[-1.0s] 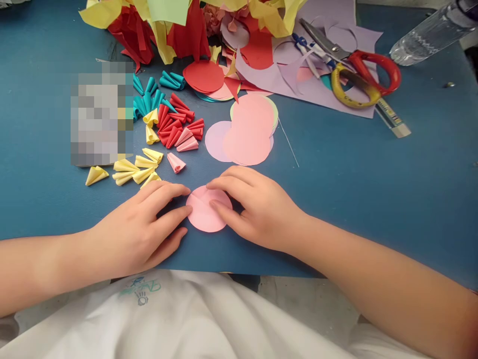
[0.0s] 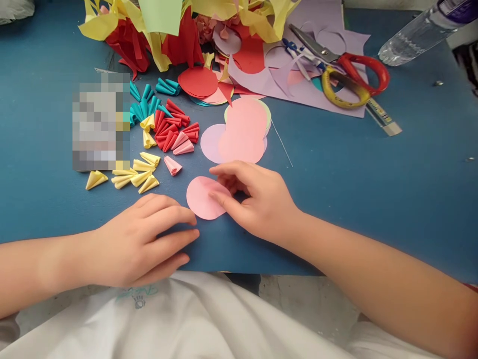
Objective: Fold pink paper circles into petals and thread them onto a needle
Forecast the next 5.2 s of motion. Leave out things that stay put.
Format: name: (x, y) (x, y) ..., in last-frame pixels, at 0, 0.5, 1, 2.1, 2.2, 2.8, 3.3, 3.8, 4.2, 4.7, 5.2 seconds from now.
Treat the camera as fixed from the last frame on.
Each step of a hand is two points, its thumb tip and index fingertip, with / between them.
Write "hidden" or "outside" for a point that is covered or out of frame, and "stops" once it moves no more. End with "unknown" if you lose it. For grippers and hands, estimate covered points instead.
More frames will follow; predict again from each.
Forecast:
pink paper circle: (207, 197) (199, 188) (194, 187) (186, 210) (181, 212) (173, 194) (171, 201) (171, 204) (171, 205) stops
left hand: (172, 242)/(198, 237) (181, 235)/(195, 213) (182, 235)/(195, 202) (186, 204)/(168, 206) (186, 203)/(168, 202) (180, 193)/(173, 176) (188, 192)/(177, 183) (178, 197)/(178, 187) (182, 194)/(175, 189) (182, 195)/(171, 192) (172, 193)/(167, 191)
right hand: (214, 192)/(207, 185) (219, 188)/(211, 203) (206, 210)/(195, 210) (178, 227)/(192, 180) (171, 234)/(185, 187) (155, 213)/(181, 181) (161, 223)/(186, 190) (162, 210)/(191, 193) (159, 199)/(191, 195) (159, 209)/(186, 198) (170, 192)/(183, 193)

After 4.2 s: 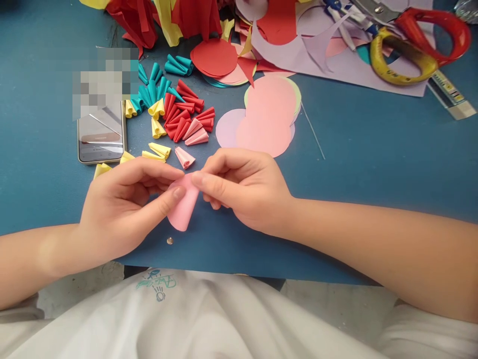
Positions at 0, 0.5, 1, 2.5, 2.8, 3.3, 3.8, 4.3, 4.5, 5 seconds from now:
pink paper circle: (184, 202) (182, 201) (181, 204) (187, 213) stops
left hand: (196, 190)/(188, 184) (196, 190)/(183, 187) (183, 188)/(178, 186) (180, 188)/(196, 199) (180, 190)/(195, 198) (177, 192)/(188, 196) (173, 193)/(191, 200) (171, 194)/(189, 195) (174, 193)/(187, 195) (181, 213)/(196, 217)
right hand: (171, 197)/(207, 191) (170, 208)/(202, 196) (183, 188)/(198, 189) (197, 184)/(194, 198) (197, 186)/(198, 204) (194, 184)/(194, 199) (196, 187)/(192, 206) (191, 245)/(188, 203) (188, 224)/(188, 206) (200, 212)/(208, 222)

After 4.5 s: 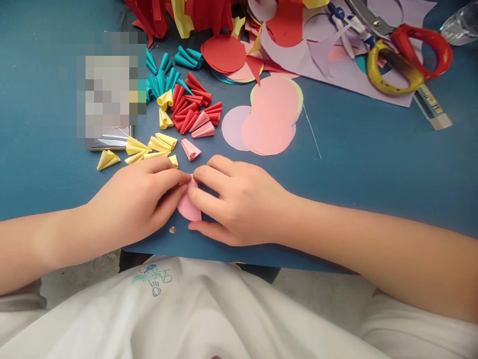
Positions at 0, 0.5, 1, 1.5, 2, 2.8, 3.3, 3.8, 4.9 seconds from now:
pink paper circle: (189, 201) (192, 203) (209, 208) (202, 198) (202, 198) (206, 197) (201, 208) (208, 196) (209, 190)
left hand: (178, 183)/(190, 187) (186, 201)/(200, 205) (201, 196)/(192, 202) (206, 184)/(183, 180) (206, 195)/(194, 187) (210, 188)/(191, 193) (208, 218)/(193, 220) (218, 226)/(200, 210) (214, 201)/(190, 187)
right hand: (190, 214)/(190, 198) (204, 201)/(211, 212) (220, 209)/(195, 209) (193, 210)/(212, 183) (220, 204)/(203, 212) (208, 219)/(218, 213) (197, 240)/(210, 174) (202, 205)/(218, 166) (199, 209)/(233, 190)

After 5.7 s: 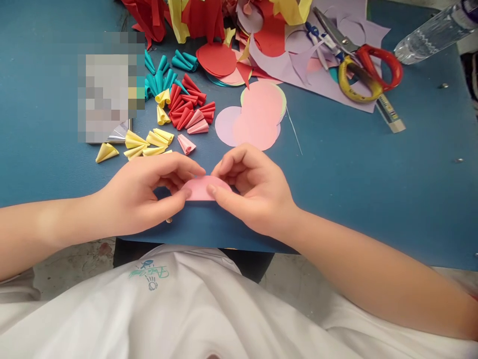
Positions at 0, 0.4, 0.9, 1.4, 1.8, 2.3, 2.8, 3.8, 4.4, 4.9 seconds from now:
pink paper circle: (203, 188) (194, 178) (194, 202) (191, 193) (188, 191) (186, 186) (185, 187) (186, 189) stops
left hand: (195, 198)/(204, 184) (206, 186)/(192, 154) (205, 200)/(205, 170) (206, 208)/(205, 181) (208, 205)/(206, 185) (206, 201)/(199, 179) (203, 195)/(199, 185) (199, 196)/(191, 196) (205, 191)/(189, 205) (206, 190)/(188, 210)
right hand: (197, 197)/(220, 176) (185, 210)/(204, 186) (178, 207)/(198, 190) (181, 193)/(206, 187) (181, 187)/(206, 188) (183, 191)/(209, 189) (181, 199)/(208, 190) (178, 202)/(204, 191) (181, 204)/(205, 196) (190, 205)/(211, 168)

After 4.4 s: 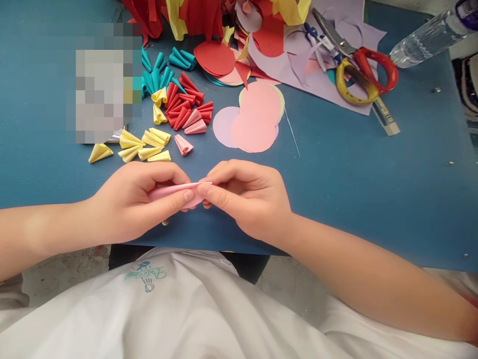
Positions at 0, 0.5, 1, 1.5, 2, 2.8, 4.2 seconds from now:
pink paper circle: (182, 192) (184, 195) (184, 194) (196, 199) (193, 194) stops
left hand: (202, 193)/(185, 208) (203, 193)/(184, 212) (205, 193)/(184, 214) (186, 189)/(191, 192) (184, 206)/(194, 207) (182, 204)/(197, 200) (181, 214)/(180, 214)
right hand: (177, 207)/(202, 199) (186, 208)/(208, 171) (188, 189)/(207, 168) (196, 190)/(205, 182) (199, 179)/(193, 184) (213, 190)/(208, 201) (212, 186)/(199, 182)

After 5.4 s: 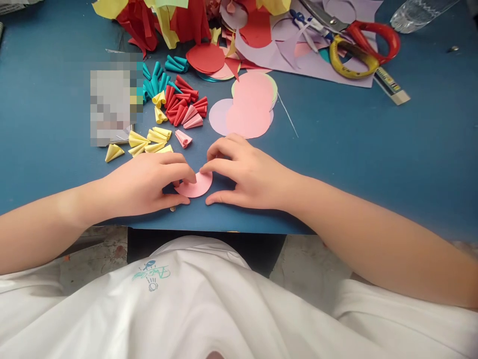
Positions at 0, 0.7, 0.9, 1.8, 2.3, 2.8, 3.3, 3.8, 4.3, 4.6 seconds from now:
pink paper circle: (195, 184) (202, 150) (203, 144) (246, 42) (215, 42) (217, 60) (225, 74) (220, 103) (214, 120) (220, 117)
left hand: (186, 190)/(189, 187) (192, 153)/(183, 145) (200, 166)/(194, 132) (244, 89)/(221, 34) (216, 69)/(190, 41) (221, 86)/(199, 62) (224, 83)/(196, 98) (225, 78)/(191, 105) (240, 117)/(208, 110) (229, 152)/(225, 111)
right hand: (204, 196)/(200, 176) (207, 156)/(214, 141) (210, 154)/(220, 139) (269, 57)/(252, 37) (234, 69)/(233, 45) (226, 89)/(230, 59) (234, 82)/(248, 89) (225, 117)/(237, 107) (212, 118)/(229, 117) (221, 100)/(232, 114)

